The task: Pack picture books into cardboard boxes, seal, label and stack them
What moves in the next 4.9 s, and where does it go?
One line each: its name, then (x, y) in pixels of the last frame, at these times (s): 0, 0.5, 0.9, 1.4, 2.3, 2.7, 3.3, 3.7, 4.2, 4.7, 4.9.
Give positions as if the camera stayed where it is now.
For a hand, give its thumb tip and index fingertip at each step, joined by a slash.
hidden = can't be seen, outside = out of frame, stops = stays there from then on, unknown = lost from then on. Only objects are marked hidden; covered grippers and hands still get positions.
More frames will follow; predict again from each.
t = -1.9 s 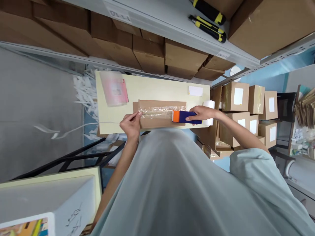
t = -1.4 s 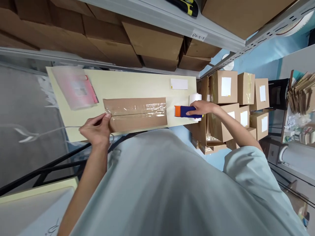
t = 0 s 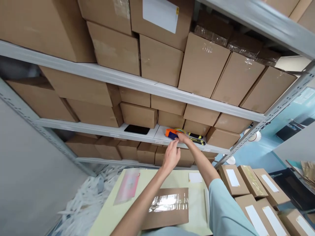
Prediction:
long brown cardboard box: (166, 208) (168, 205) (171, 203) (172, 205) (172, 175) (169, 189) (169, 184) (164, 189) (163, 191) (159, 194) (154, 198)
left hand: (178, 149)/(180, 140) (151, 199)/(146, 191) (168, 204)/(155, 200) (157, 203)/(153, 200) (151, 188)/(151, 180) (142, 216)/(145, 209) (150, 187)/(146, 187) (145, 204)/(139, 199) (153, 210)/(156, 197) (137, 234)/(147, 227) outside/(145, 232)
right hand: (176, 139)/(176, 137) (187, 183)/(192, 174) (181, 202)/(193, 197) (192, 198)/(194, 194) (195, 183)/(196, 182) (190, 208)/(187, 210) (188, 190)/(187, 192) (181, 202)/(185, 199) (172, 193)/(169, 190) (179, 183)/(178, 176) (180, 182)/(178, 176)

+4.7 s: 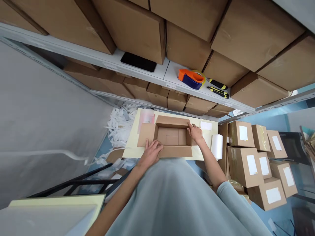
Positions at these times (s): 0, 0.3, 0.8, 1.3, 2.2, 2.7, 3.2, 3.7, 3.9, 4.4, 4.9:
long brown cardboard box: (171, 136) (165, 139) (164, 134) (161, 133) (190, 149) (190, 149) (190, 149) (174, 144) (172, 143) (170, 141) (175, 139)
pink picture book in plastic bag: (146, 119) (146, 119) (144, 120) (145, 122) (166, 131) (186, 137) (175, 136) (171, 139) stops
left hand: (155, 155)/(162, 152) (164, 160)/(161, 155) (144, 121)/(143, 119) (153, 123)/(149, 119) (160, 133)/(160, 129) (175, 137)/(182, 132) (168, 135)/(172, 134) (164, 140)/(167, 132) (164, 142)/(164, 139) (156, 146)/(153, 136) (163, 154)/(166, 142)
right hand: (188, 128)/(187, 123) (190, 128)/(188, 122) (189, 135)/(190, 128) (185, 140)/(187, 135) (176, 135)/(175, 130) (185, 137)/(188, 128) (178, 136)/(177, 135) (185, 135)/(184, 130) (186, 138)/(183, 138) (185, 137)/(184, 126) (190, 127)/(189, 119)

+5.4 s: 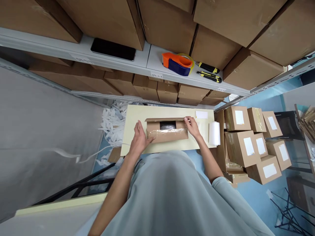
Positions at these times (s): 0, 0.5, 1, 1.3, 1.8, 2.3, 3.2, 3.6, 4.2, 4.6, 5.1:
long brown cardboard box: (167, 130) (167, 129) (161, 127) (156, 125) stops
orange and blue tape dispenser: (178, 64) (178, 64) (178, 64) (178, 64) (173, 62) (166, 99) (144, 140) (149, 141) (166, 146) (167, 125) (166, 125)
left hand: (156, 136)/(142, 120) (158, 126)/(154, 127) (150, 121)/(148, 122) (159, 91)/(161, 91) (169, 79)/(172, 80) (158, 115)/(159, 112) (110, 149)/(125, 139) (127, 143)/(133, 137) (130, 138)/(133, 138) (133, 125)/(132, 128) (136, 127)/(137, 128)
right hand: (185, 119)/(184, 118) (181, 125)/(181, 126) (175, 123)/(175, 123) (179, 88)/(179, 83) (175, 70)/(177, 61) (161, 107)/(163, 102) (151, 152)/(152, 142) (153, 155)/(156, 146) (164, 152)/(173, 148) (164, 128)/(174, 126) (162, 127)/(171, 126)

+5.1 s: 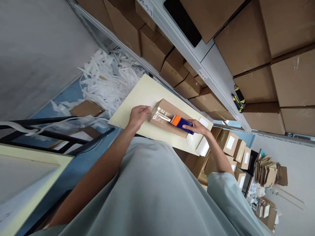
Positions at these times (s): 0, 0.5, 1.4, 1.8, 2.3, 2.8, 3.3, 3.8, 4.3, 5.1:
long brown cardboard box: (170, 119) (170, 119) (178, 122) (184, 125) (184, 125) (185, 125) (182, 124) (179, 124) (185, 127) (185, 127)
orange and blue tape dispenser: (183, 125) (182, 124) (202, 135) (206, 138) (204, 138) (204, 135) (206, 135) (197, 133) (218, 101) (221, 80)
left hand: (150, 109)/(150, 109) (153, 110)/(148, 104) (161, 112)/(160, 108) (178, 121)/(171, 106) (184, 139)/(188, 118) (187, 140)/(189, 120) (185, 139)/(188, 120) (181, 138)/(188, 122) (213, 124)/(223, 110) (166, 113)/(161, 101)
right hand: (182, 126)/(185, 127) (180, 126)/(185, 128) (201, 140)/(202, 141) (205, 142)/(207, 144) (204, 142)/(206, 143) (205, 139)/(206, 140) (206, 138)/(208, 140) (194, 135)/(195, 134) (219, 109)/(220, 106) (213, 117)/(217, 110)

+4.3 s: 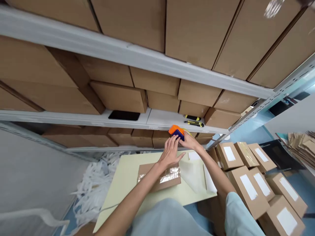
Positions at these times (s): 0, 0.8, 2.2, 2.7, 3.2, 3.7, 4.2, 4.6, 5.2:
long brown cardboard box: (159, 176) (159, 176) (160, 175) (154, 169) (152, 176) (148, 175) stops
orange and blue tape dispenser: (178, 133) (170, 119) stops
left hand: (184, 153)/(180, 138) (142, 176)/(135, 169) unknown
right hand: (179, 139)/(180, 135) (180, 148)/(181, 139) (179, 172)/(180, 168) (171, 182)/(173, 180) (169, 187)/(171, 182) (195, 166)/(194, 165) (190, 158)/(192, 157) (191, 158)/(191, 157) (193, 159)/(191, 159)

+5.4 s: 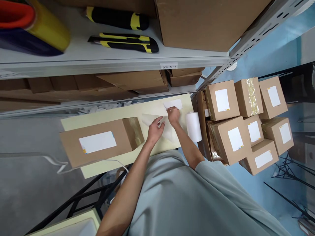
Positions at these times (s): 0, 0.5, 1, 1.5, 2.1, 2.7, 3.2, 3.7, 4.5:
white shipping label: (173, 105) (183, 101) (188, 101) (194, 104) (134, 133) (16, 219) outside outside outside
left hand: (164, 122)/(163, 116) (177, 111)/(177, 100) (176, 108)/(180, 101) (177, 107)/(180, 100) (134, 146)/(140, 143) outside/(15, 212) outside outside outside
right hand: (168, 110)/(166, 111) (188, 101)/(188, 102) (194, 101)/(192, 100) (197, 106)/(196, 102) (138, 150)/(136, 146) (14, 227)/(72, 200) outside outside outside

